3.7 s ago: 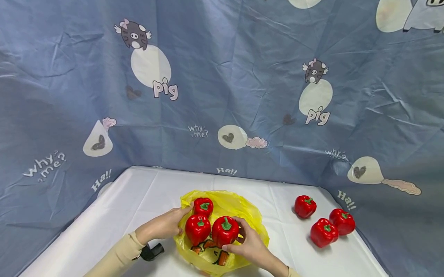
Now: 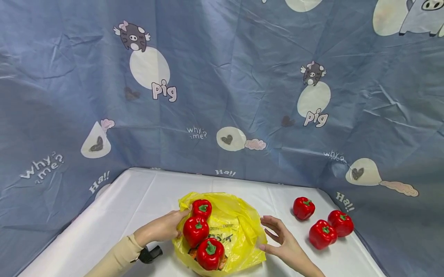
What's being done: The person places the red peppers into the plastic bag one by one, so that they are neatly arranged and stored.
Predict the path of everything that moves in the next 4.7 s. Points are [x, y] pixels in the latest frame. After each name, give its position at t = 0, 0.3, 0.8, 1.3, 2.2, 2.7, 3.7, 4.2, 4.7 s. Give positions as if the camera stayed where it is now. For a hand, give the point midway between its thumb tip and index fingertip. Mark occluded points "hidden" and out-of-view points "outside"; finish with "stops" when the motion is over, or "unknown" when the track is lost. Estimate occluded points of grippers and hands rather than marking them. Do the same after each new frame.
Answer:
red bell pepper: [322, 235] [322, 235] [322, 235] [322, 235] [322, 235] [322, 235] [322, 234] [319, 231] [310, 226]
right hand: [256, 229] [267, 229] [286, 223] [308, 217] [324, 217] [325, 222] [320, 230] [318, 227] [308, 221]

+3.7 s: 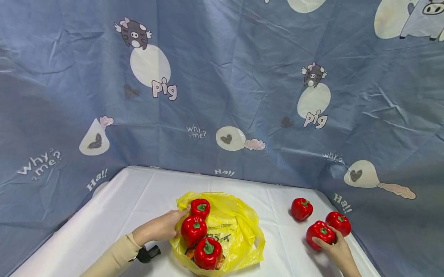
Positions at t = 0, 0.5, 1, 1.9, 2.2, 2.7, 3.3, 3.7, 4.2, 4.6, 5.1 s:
red bell pepper: [321, 235] [317, 232] [309, 227] [274, 216] [260, 214] [242, 216] [229, 217] [223, 221] [220, 224] stops
right hand: [318, 231] [316, 228] [306, 222] [269, 212] [255, 210] [236, 212] [225, 213] [217, 218] [213, 221] stops

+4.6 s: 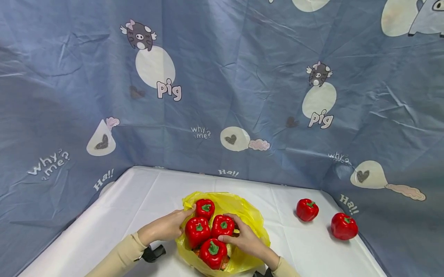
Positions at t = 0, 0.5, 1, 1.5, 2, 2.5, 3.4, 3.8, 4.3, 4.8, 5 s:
right hand: [216, 224] [218, 223] [220, 222] [227, 220] [236, 217] [246, 213] [276, 207] [291, 202] [304, 200] [310, 201] [310, 202]

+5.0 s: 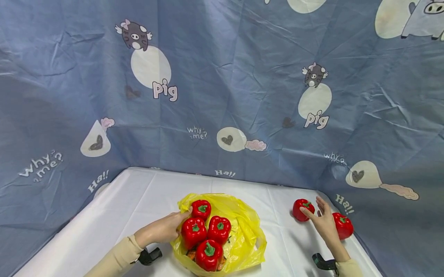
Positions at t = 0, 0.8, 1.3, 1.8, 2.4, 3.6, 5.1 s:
red bell pepper: [302, 210] [303, 210] [303, 210] [304, 211] [302, 207] [280, 201] [236, 209]
right hand: [306, 203] [304, 205] [303, 210] [303, 210] [302, 207] [280, 199] [234, 208]

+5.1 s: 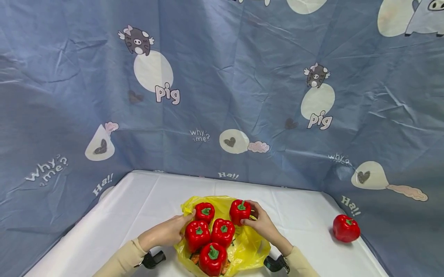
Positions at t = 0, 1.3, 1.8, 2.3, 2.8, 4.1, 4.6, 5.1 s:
red bell pepper: [240, 212] [225, 212] stops
right hand: [238, 210] [225, 211] [227, 211] [237, 210] [255, 208] [309, 205] [333, 202] [348, 205]

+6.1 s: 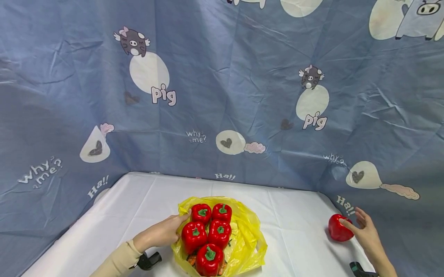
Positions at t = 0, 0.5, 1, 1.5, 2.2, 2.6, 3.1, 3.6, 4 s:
right hand: [346, 213] [341, 221] [338, 223] [338, 223] [336, 222] [335, 222] [336, 225] [336, 228] [332, 225]

